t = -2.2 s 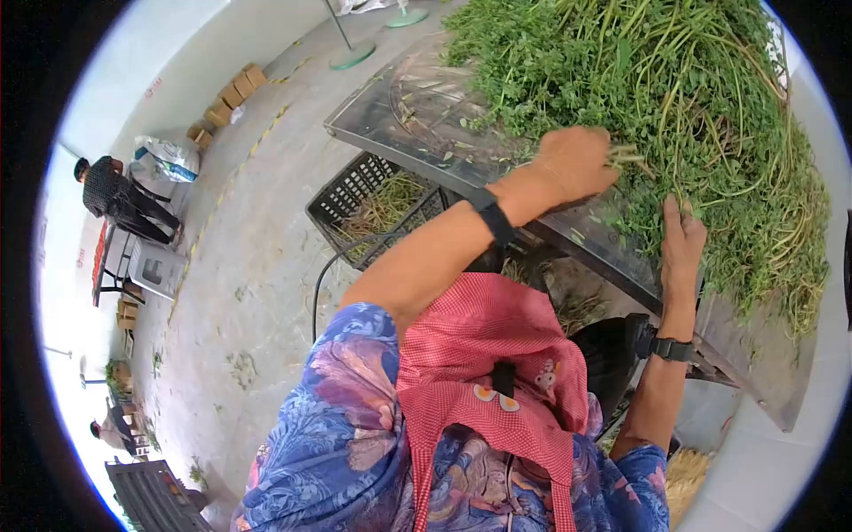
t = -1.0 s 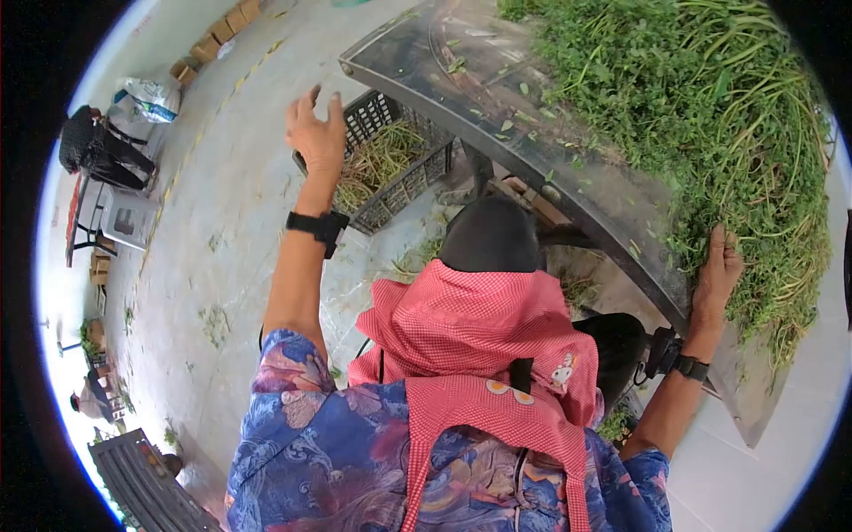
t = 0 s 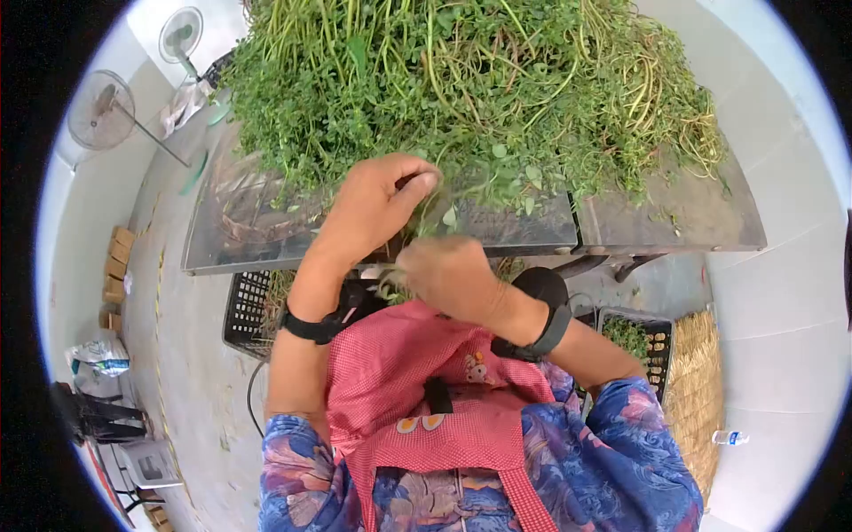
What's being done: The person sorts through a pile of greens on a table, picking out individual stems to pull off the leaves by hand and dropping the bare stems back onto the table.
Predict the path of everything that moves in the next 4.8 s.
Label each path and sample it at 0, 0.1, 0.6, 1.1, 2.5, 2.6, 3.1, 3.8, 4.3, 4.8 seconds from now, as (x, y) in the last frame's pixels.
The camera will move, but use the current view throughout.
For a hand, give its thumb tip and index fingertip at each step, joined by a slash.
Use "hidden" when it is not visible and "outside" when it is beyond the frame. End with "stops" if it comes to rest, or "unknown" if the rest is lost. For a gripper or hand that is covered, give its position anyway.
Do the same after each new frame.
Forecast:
small leafy sprig: (403, 270) (414, 258) (422, 258) (483, 215) hidden hidden hidden hidden hidden hidden
branched leafy plant: hidden hidden hidden hidden hidden hidden hidden hidden (652, 115) (453, 127)
left hand: (430, 184)/(428, 180) (434, 172)/(431, 170) (448, 198)/(447, 178) (446, 226)/(436, 220) (477, 196)/(473, 200) (479, 195)/(473, 198) (549, 208)/(537, 164) (533, 197)/(530, 175) (531, 196)/(528, 175) (419, 113)/(424, 114)
right hand: (411, 275)/(415, 267) (416, 289)/(414, 278) (420, 297)/(419, 289) (527, 202)/(545, 161) (640, 81)/(627, 98) (634, 78)/(621, 94) (612, 101)/(600, 121) (651, 71)/(660, 38) (674, 106)/(677, 100) (447, 132)/(442, 108)

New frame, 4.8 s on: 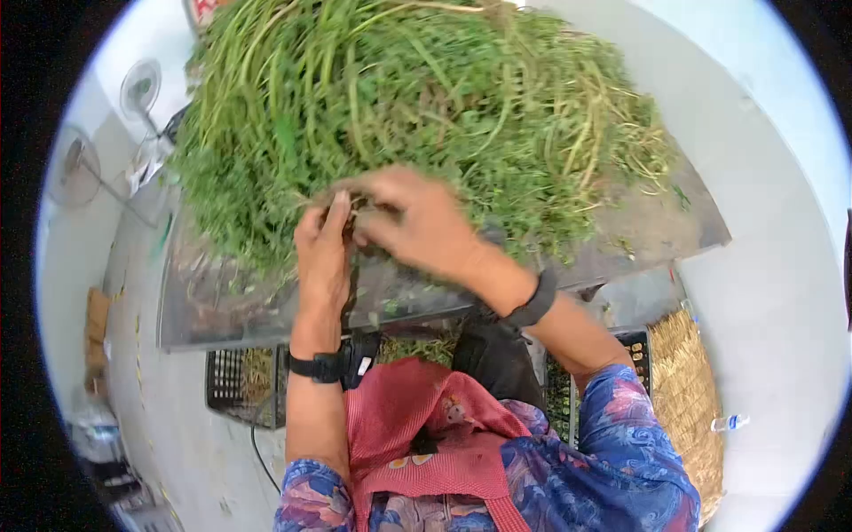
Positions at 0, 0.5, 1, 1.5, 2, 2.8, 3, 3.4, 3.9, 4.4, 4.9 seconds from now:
branched leafy plant: (379, 207) (357, 215) (377, 210) (383, 206) (386, 210) (394, 213) (390, 216) (395, 214) (411, 211) (397, 217) (391, 223)
left hand: (346, 196)/(353, 193) (324, 207)/(327, 188) (350, 207)/(344, 172) (349, 197)/(360, 186) (347, 194)/(359, 182) (360, 191)/(373, 188) (355, 187)/(368, 188) (360, 189)/(369, 184) (383, 204)/(378, 217) (370, 183)/(378, 180) (384, 194)/(383, 180)
right hand: (370, 218)/(363, 193) (354, 149)/(343, 151) (353, 181)/(352, 177) (357, 167)/(357, 161) (353, 160)/(356, 147) (354, 163)/(356, 158) (354, 163)/(357, 158) (354, 152)/(360, 153) (365, 170)/(371, 169) (374, 141)/(381, 140) (361, 148)/(369, 150)

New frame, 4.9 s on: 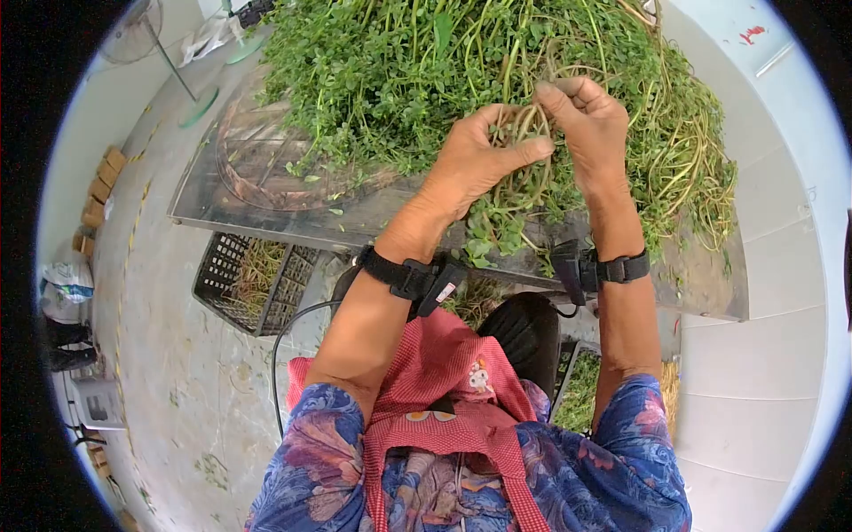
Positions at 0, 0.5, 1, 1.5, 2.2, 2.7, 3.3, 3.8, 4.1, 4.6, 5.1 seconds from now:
branched leafy plant: (530, 170) (517, 178) (526, 174) (524, 223) (512, 157) (524, 157) (523, 147) (540, 183) stops
curved pale stem: hidden hidden hidden hidden hidden hidden hidden (495, 112) (506, 113) (530, 130) (505, 131)
left hand: (542, 140)/(533, 125) (545, 143)/(545, 149) (547, 130)/(553, 150) (570, 192)/(567, 180) (427, 53)/(456, 67) (500, 103)/(500, 107) (492, 125)/(483, 116) (500, 121)/(492, 116) (504, 118)/(505, 119) (528, 150)/(530, 152) (499, 120)/(502, 123)
right hand: (542, 86)/(541, 91) (551, 89)/(546, 90) (602, 83)/(577, 78) (585, 116)/(569, 120) (581, 189)/(576, 173) (559, 114)/(545, 116) (526, 121)/(531, 113) (518, 140)/(525, 133) (535, 125)/(524, 92) (543, 125)/(519, 121) (555, 109)/(529, 116)

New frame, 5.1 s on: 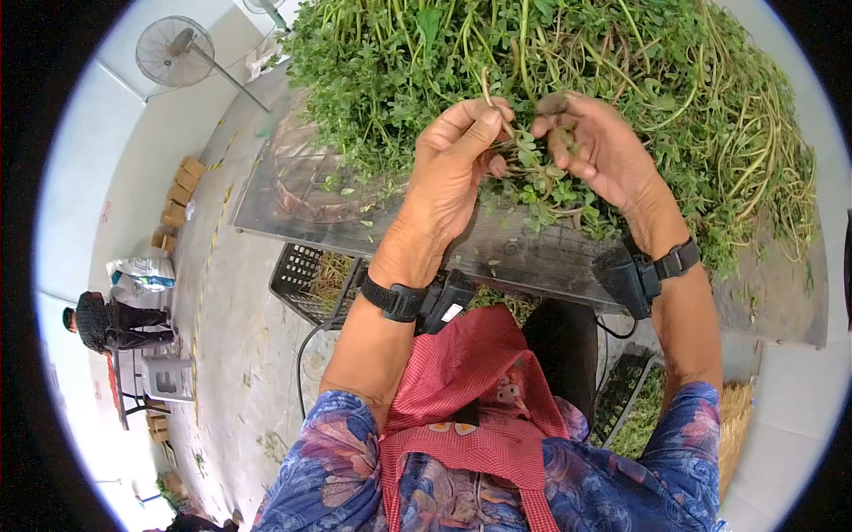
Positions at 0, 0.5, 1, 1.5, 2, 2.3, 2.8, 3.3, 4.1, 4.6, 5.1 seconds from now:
curved pale stem: (507, 126) (516, 130) (521, 133) (519, 136) (490, 124) (494, 118) (471, 99) (494, 123) (476, 116) (471, 111) (392, 115)
left hand: (496, 115)/(503, 118) (506, 117)/(514, 117) (504, 114)/(512, 117) (507, 115)/(520, 110) (457, 99)/(475, 95) (465, 95)/(483, 93) (412, 92)/(438, 80) (466, 101)/(494, 81) (436, 95)/(470, 78) (478, 106)/(507, 94) (398, 113)/(432, 102)
right hand: (570, 91)/(546, 104) (546, 114)/(540, 120) (537, 126)/(532, 143) (543, 117)/(528, 137) (557, 114)/(540, 117) (529, 134)/(523, 136) (577, 98)/(555, 111) (555, 105)/(515, 150) (544, 118)/(522, 127) (545, 113)/(538, 129) (543, 110)/(546, 134)

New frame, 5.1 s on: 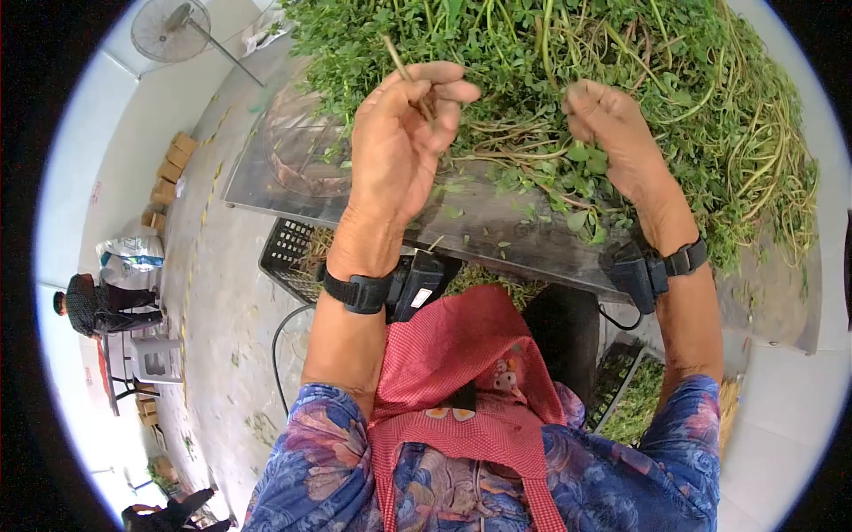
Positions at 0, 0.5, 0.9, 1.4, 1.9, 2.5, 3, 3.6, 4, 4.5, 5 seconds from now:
curved pale stem: (410, 82) (392, 87) (390, 83) (393, 84) (389, 83) (442, 85) (451, 81) (408, 75) (460, 82) (400, 75) (426, 76)
long reddish leafy stem: hidden hidden hidden hidden hidden (504, 117) (511, 129) (486, 134) (520, 130) (523, 135) (501, 170)
left hand: (416, 80)/(454, 72) (402, 78)/(432, 85) (405, 76)/(433, 88) (409, 77)/(435, 87) (403, 78)/(431, 86) (480, 93)/(488, 96) (487, 88)/(504, 91) (437, 67)/(462, 68) (486, 96)/(488, 99) (422, 69)/(456, 71) (450, 78)/(481, 82)
right hand: (569, 91)/(568, 116) (513, 132)/(516, 113) (537, 65)/(530, 82) (510, 129)/(517, 111) (515, 132)/(521, 117) (521, 101)/(519, 91) (528, 88)/(530, 77) (512, 104)/(514, 103) (519, 112)/(533, 110) (581, 65)/(576, 90) (489, 105)/(491, 112)

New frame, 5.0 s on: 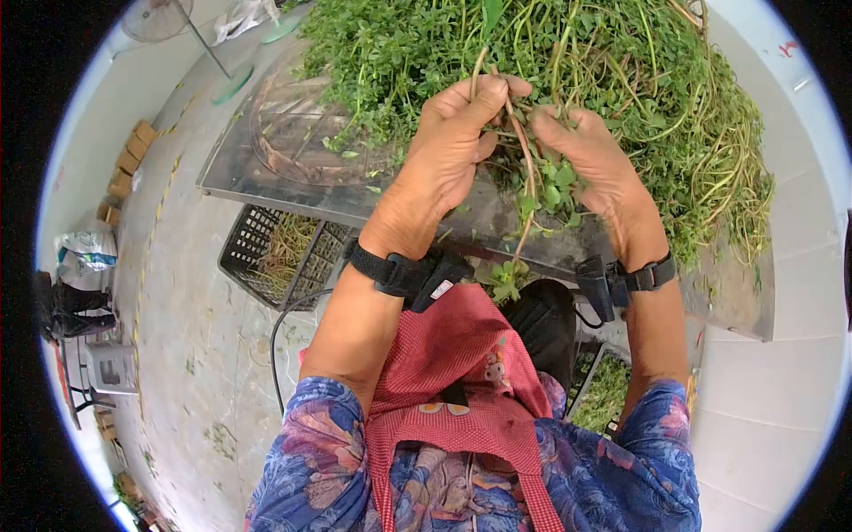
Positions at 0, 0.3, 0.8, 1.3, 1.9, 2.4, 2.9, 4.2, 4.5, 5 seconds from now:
curved pale stem: (475, 78) (471, 77) (492, 91) (489, 91) (518, 108) (497, 104) (473, 100) (466, 90) (480, 93) (479, 93)
long reddish leafy stem: (530, 170) (539, 171) (530, 167) (546, 172) (542, 188) (538, 211) (544, 187) (530, 166) (541, 180) (522, 183)
handful of plucked leaves: (562, 180) (565, 160) (557, 183) (572, 190) (567, 206) (664, 279) hidden hidden hidden hidden
left hand: (500, 85)/(521, 93) (500, 83)/(520, 92) (522, 96)/(533, 103) (525, 98)/(536, 103) (536, 120)/(540, 119) (514, 93)/(522, 104) (508, 97)/(520, 100) (511, 95)/(511, 103) (525, 106)/(519, 115) (510, 96)/(517, 105)
right hand: (531, 114)/(522, 119) (547, 112)/(542, 112) (535, 127)/(529, 129) (568, 135)/(557, 136) (559, 157)/(558, 163) (678, 253)/(673, 240) (661, 377)/(675, 367) (599, 187)/(575, 188) (569, 177)/(549, 180) (533, 194)/(521, 199)

